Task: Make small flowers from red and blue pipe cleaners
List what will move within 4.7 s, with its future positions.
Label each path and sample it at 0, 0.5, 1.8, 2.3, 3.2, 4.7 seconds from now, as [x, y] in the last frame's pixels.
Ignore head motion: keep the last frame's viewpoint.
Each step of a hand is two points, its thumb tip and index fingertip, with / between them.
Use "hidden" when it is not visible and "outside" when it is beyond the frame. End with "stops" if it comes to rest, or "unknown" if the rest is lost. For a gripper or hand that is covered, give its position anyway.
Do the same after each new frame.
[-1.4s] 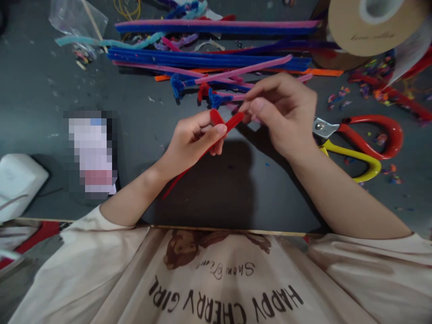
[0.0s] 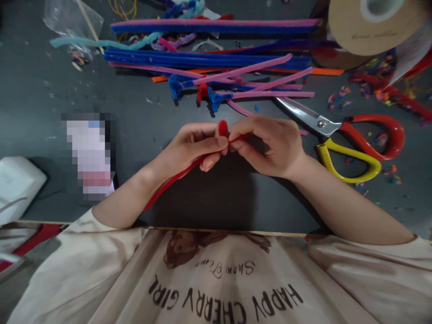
red pipe cleaner: [225, 135] [223, 127] [223, 127] [230, 136] [229, 136] [221, 143]
left hand: [237, 141]/[224, 153] [222, 130]/[210, 142] [221, 134]/[209, 143] [222, 140]/[216, 149] [229, 129]/[219, 144] [218, 129]/[205, 146]
right hand: [230, 142]/[224, 147] [221, 123]/[227, 134] [228, 117]/[229, 133] [226, 123]/[229, 137] [232, 120]/[231, 135] [221, 140]/[225, 150]

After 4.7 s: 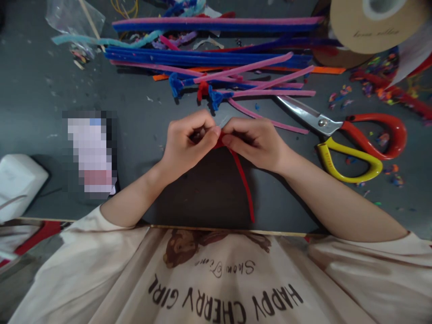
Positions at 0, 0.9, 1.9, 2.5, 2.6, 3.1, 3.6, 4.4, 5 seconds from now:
red pipe cleaner: [221, 141] [219, 124] [221, 133] [224, 132] [225, 132] [227, 132] [225, 117] [225, 133] [224, 136]
left hand: [218, 127]/[206, 144] [219, 117]/[212, 129] [217, 133]/[207, 146] [223, 137]/[214, 150] [224, 138]/[214, 151] [227, 141]/[215, 153] [224, 121]/[212, 135] [227, 128]/[212, 146] [227, 126]/[216, 138]
right hand: [221, 139]/[225, 149] [220, 135]/[224, 143] [226, 133]/[227, 124] [232, 128]/[231, 126] [232, 127]/[231, 127] [231, 128]/[237, 137] [233, 109]/[232, 119] [231, 130]/[224, 125] [229, 132]/[228, 129]

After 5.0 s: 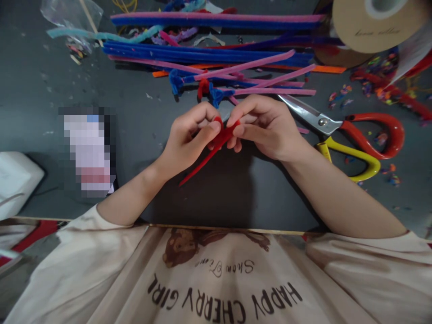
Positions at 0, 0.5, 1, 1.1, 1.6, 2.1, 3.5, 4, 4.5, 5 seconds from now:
red pipe cleaner: [225, 134] [224, 129] [225, 121] [226, 121] [224, 128] [218, 123] [221, 124] [223, 128] [226, 123] [220, 145]
left hand: [228, 124]/[216, 136] [225, 120]/[218, 131] [229, 124]/[226, 137] [229, 124]/[224, 136] [224, 132]/[216, 145] [221, 120]/[212, 139] [220, 129]/[211, 141] [230, 130]/[218, 146] [223, 121]/[216, 139] [230, 126]/[216, 139]
right hand: [230, 130]/[229, 127] [236, 118]/[233, 117] [236, 117]/[232, 113] [233, 119]/[230, 116] [228, 131]/[225, 135] [222, 125]/[221, 129] [226, 115]/[227, 126] [230, 124]/[229, 133] [237, 110]/[232, 126] [216, 147]/[220, 151]

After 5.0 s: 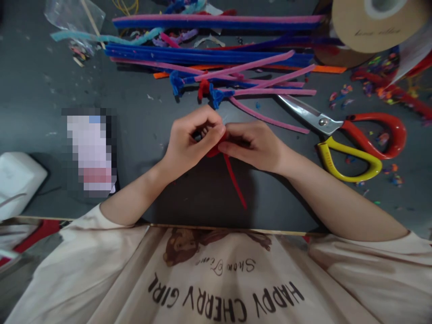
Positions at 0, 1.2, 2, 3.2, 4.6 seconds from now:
red pipe cleaner: [220, 145] [226, 133] [221, 129] [225, 132] [231, 135]
left hand: [230, 126]/[217, 139] [224, 121]/[206, 145] [227, 120]/[211, 136] [228, 133]/[219, 150] [235, 139]/[222, 158]
right hand: [216, 147]/[220, 151] [224, 131]/[233, 140] [221, 138]/[225, 144] [231, 128]/[230, 128] [237, 129]/[240, 134]

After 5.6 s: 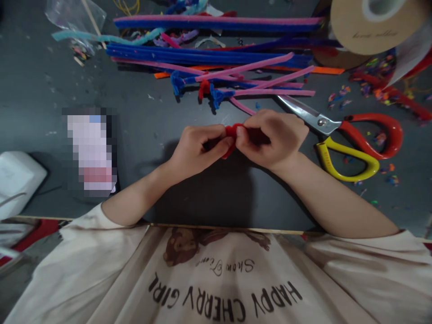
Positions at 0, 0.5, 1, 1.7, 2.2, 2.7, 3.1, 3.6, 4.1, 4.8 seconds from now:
red pipe cleaner: [232, 135] [231, 133] [221, 119] [224, 133] [219, 135] [221, 133] [227, 123] [227, 127] [227, 140] [224, 128]
left hand: [236, 140]/[223, 156] [234, 137]/[223, 155] [223, 114]/[211, 133] [225, 124]/[217, 146] [217, 114]/[214, 132] [219, 112]/[216, 130] [229, 125]/[222, 139] [232, 128]/[223, 144] [236, 138]/[222, 155] [226, 133]/[216, 146]
right hand: [238, 128]/[238, 134] [239, 127]/[240, 139] [231, 116]/[225, 116] [230, 136]/[226, 127] [229, 134]/[225, 127] [232, 126]/[230, 121] [233, 122]/[233, 117] [226, 128]/[231, 131] [236, 149]/[225, 154] [222, 132]/[228, 135]

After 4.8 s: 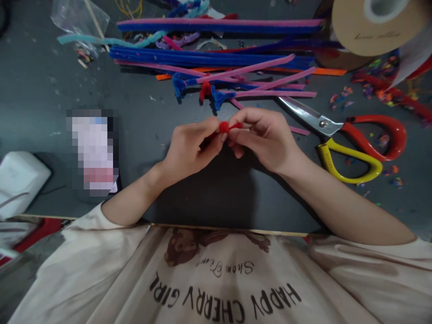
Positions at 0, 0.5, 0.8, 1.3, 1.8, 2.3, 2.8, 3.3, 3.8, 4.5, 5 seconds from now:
red pipe cleaner: [225, 129] [225, 132] [223, 125] [225, 129] [229, 126] [229, 130] [230, 129] [236, 122] [234, 122] [230, 119] [224, 127]
left hand: [227, 134]/[216, 147] [230, 128]/[218, 146] [221, 131]/[214, 143] [226, 133]/[220, 147] [234, 131]/[225, 145] [226, 124]/[218, 140] [226, 125]/[217, 136] [235, 145]/[226, 146] [225, 134]/[223, 141] [222, 121]/[214, 135] [222, 119]/[214, 133]
right hand: [223, 133]/[228, 136] [230, 138]/[221, 141] [225, 119]/[227, 131] [235, 130]/[228, 136] [235, 117]/[234, 129] [229, 124]/[235, 138] [229, 124]/[234, 139] [236, 115]/[243, 131] [235, 116]/[245, 131] [230, 122]/[229, 129] [221, 139]/[222, 142]

